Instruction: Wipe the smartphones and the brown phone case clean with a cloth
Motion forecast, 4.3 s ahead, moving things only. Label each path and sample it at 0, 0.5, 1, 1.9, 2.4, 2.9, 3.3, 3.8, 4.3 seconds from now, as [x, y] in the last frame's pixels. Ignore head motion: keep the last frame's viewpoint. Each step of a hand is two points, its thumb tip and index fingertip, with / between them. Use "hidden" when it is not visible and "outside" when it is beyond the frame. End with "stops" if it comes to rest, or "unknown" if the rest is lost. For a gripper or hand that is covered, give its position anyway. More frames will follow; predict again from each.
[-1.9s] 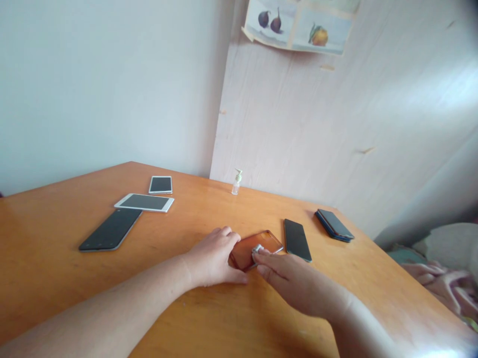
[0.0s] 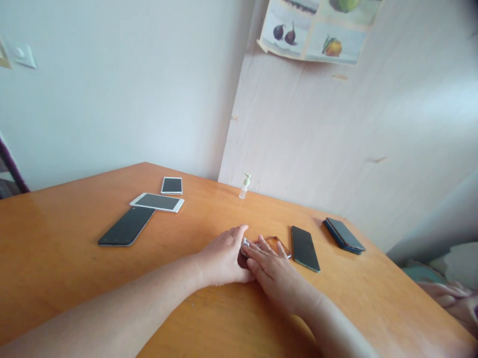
brown translucent phone case: [267, 247] [252, 255] [258, 256] [257, 254] [258, 253] [258, 251] [264, 248] [266, 248] [253, 258]
small grey-white cloth: [246, 245] [262, 238] [271, 242] [262, 258] [271, 263] [262, 271] [249, 257] [251, 253] hidden
left hand: [251, 274]/[249, 229] [253, 279]/[248, 233] [253, 280]/[249, 234] [253, 280]/[249, 235] [253, 279]/[250, 240] [253, 280]/[250, 242] [251, 280]/[251, 241] [252, 280]/[250, 241] [252, 280]/[250, 234]
right hand: [253, 261]/[244, 246] [265, 253]/[260, 241] [274, 253]/[269, 256] [269, 262]/[265, 268] [278, 264]/[274, 265] [267, 266]/[260, 270] [263, 268]/[246, 271] [260, 265]/[243, 252] [263, 251]/[253, 240]

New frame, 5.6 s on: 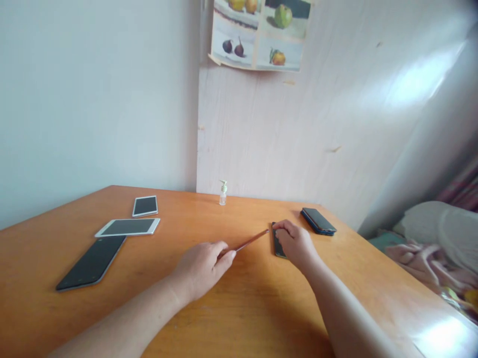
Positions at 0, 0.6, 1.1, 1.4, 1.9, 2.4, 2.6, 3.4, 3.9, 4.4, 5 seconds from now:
brown translucent phone case: [245, 244] [236, 253] [243, 254] [243, 255] [242, 256] [240, 256] [240, 257] [244, 266] [240, 266] hidden hidden
small grey-white cloth: hidden hidden hidden hidden hidden [304, 254] [300, 259] [271, 269] [252, 276] hidden hidden
black smartphone with green back: [279, 241] [279, 241] [283, 240] [280, 240] [278, 238] [276, 239] [267, 242] [236, 252] [229, 252] [229, 254] [236, 259]
left hand: [234, 254]/[228, 262] [219, 250]/[220, 253] [232, 264]/[232, 265] [231, 263]/[230, 263] [232, 267]/[230, 269] [235, 271]/[230, 271] [237, 273]/[231, 272] [239, 282]/[236, 284] [233, 287]/[236, 287] [228, 288]/[234, 289] [230, 282]/[233, 280]
right hand: [280, 231]/[274, 231] [290, 228]/[286, 222] [283, 234]/[289, 232] [270, 247]/[289, 232] [282, 248]/[290, 234] [289, 236]/[291, 241] [284, 240]/[285, 244] [250, 259]/[252, 244] [244, 263]/[250, 270] [241, 264]/[248, 266] [266, 277]/[266, 280]

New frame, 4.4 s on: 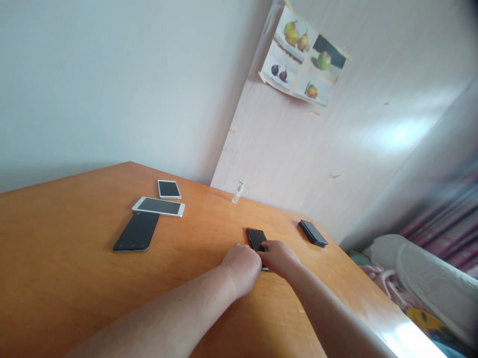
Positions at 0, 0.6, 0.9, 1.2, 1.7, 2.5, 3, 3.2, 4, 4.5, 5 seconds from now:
brown translucent phone case: hidden hidden hidden hidden hidden hidden hidden hidden hidden [260, 251] [267, 242]
black smartphone with green back: [258, 244] [263, 249] [263, 248] [262, 248] [262, 247] [262, 246] [263, 247] [263, 247] [261, 247] [264, 244] [271, 236]
left hand: [252, 271]/[254, 274] [252, 267]/[254, 267] [250, 267]/[256, 258] [258, 264]/[257, 256] [258, 262]/[257, 257] [254, 262]/[257, 255] [255, 261]/[257, 250] [254, 260]/[257, 250] [251, 251]/[249, 257] [259, 251]/[257, 244] [261, 246]/[260, 238]
right hand: [257, 255]/[262, 258] [278, 269]/[277, 271] [273, 269]/[273, 270] [272, 268]/[274, 269] [272, 268]/[275, 271] [268, 267]/[275, 272] [270, 265]/[279, 273] [269, 266]/[278, 272] [265, 261]/[269, 267] [268, 261]/[268, 269] [277, 248]/[266, 252]

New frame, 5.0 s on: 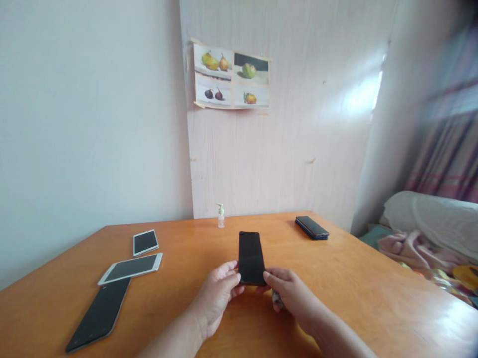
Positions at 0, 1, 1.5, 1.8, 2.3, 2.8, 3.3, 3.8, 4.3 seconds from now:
brown translucent phone case: [252, 266] [242, 269] [240, 277] [266, 250] [307, 227] [312, 222] stops
small grey-white cloth: [276, 298] hidden hidden [290, 284] hidden hidden hidden hidden hidden
black smartphone with green back: [252, 259] [243, 263] [243, 271] [265, 249] [307, 224] [313, 219] [311, 222] stops
left hand: [244, 275]/[245, 264] [243, 275]/[243, 270] [224, 253]/[233, 255] [233, 257]/[236, 259] [244, 274]/[241, 266] [245, 277]/[242, 269] stops
right hand: [263, 271]/[256, 278] [242, 296]/[254, 278] [251, 303]/[255, 286] [279, 265]/[275, 274] [310, 241]/[317, 248] [314, 229]/[324, 235] stops

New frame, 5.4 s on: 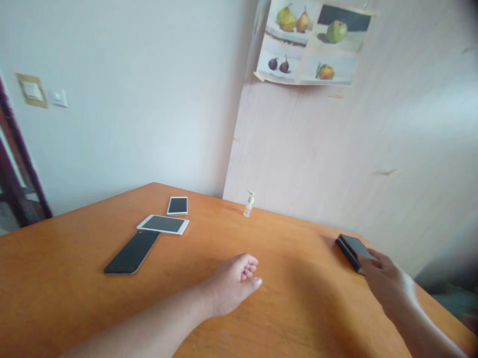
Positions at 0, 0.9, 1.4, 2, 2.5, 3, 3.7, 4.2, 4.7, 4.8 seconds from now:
large white smartphone: [163, 225] [161, 224] [207, 233] [265, 284] stops
left hand: [260, 282]/[258, 270] [207, 234]/[193, 219] [236, 267]/[226, 240] [263, 318]/[257, 271] [253, 273]/[255, 260] [251, 266]/[248, 253] [248, 258]/[243, 255] [261, 280]/[250, 258] [223, 286]/[221, 258] [215, 279]/[214, 259]
right hand: [359, 254]/[366, 251] [295, 274]/[290, 270] [295, 270]/[289, 267] [295, 268]/[289, 269] [292, 269]/[287, 271] [296, 259]/[289, 265] [306, 257]/[294, 260] [301, 259]/[291, 263] [298, 262]/[290, 264] [298, 262]/[290, 264]

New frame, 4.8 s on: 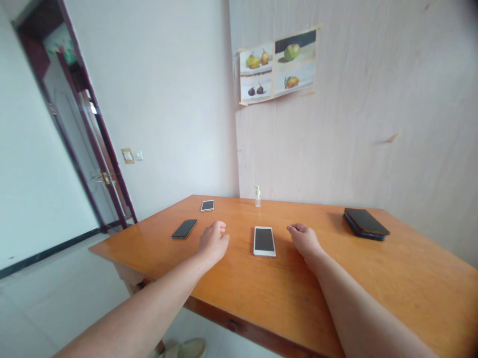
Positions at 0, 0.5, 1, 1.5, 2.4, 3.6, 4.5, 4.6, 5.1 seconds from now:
small grey-white cloth: hidden hidden hidden [290, 237] [272, 227] [276, 230] [274, 227] [274, 228] [281, 227]
left hand: [227, 236]/[227, 228] [229, 231]/[228, 227] [232, 236]/[234, 236] [276, 251]/[261, 230] [268, 224]/[266, 229] [275, 231]/[275, 232] [270, 228]/[269, 230] [271, 230]/[272, 232] [267, 229]/[266, 228]
right hand: [289, 228]/[287, 232] [288, 229]/[286, 234] [286, 230]/[286, 235] [288, 234]/[288, 228] [275, 231]/[274, 226] [279, 226]/[278, 228] [275, 223]/[277, 223] [276, 224]/[279, 225] [282, 228]/[280, 228]

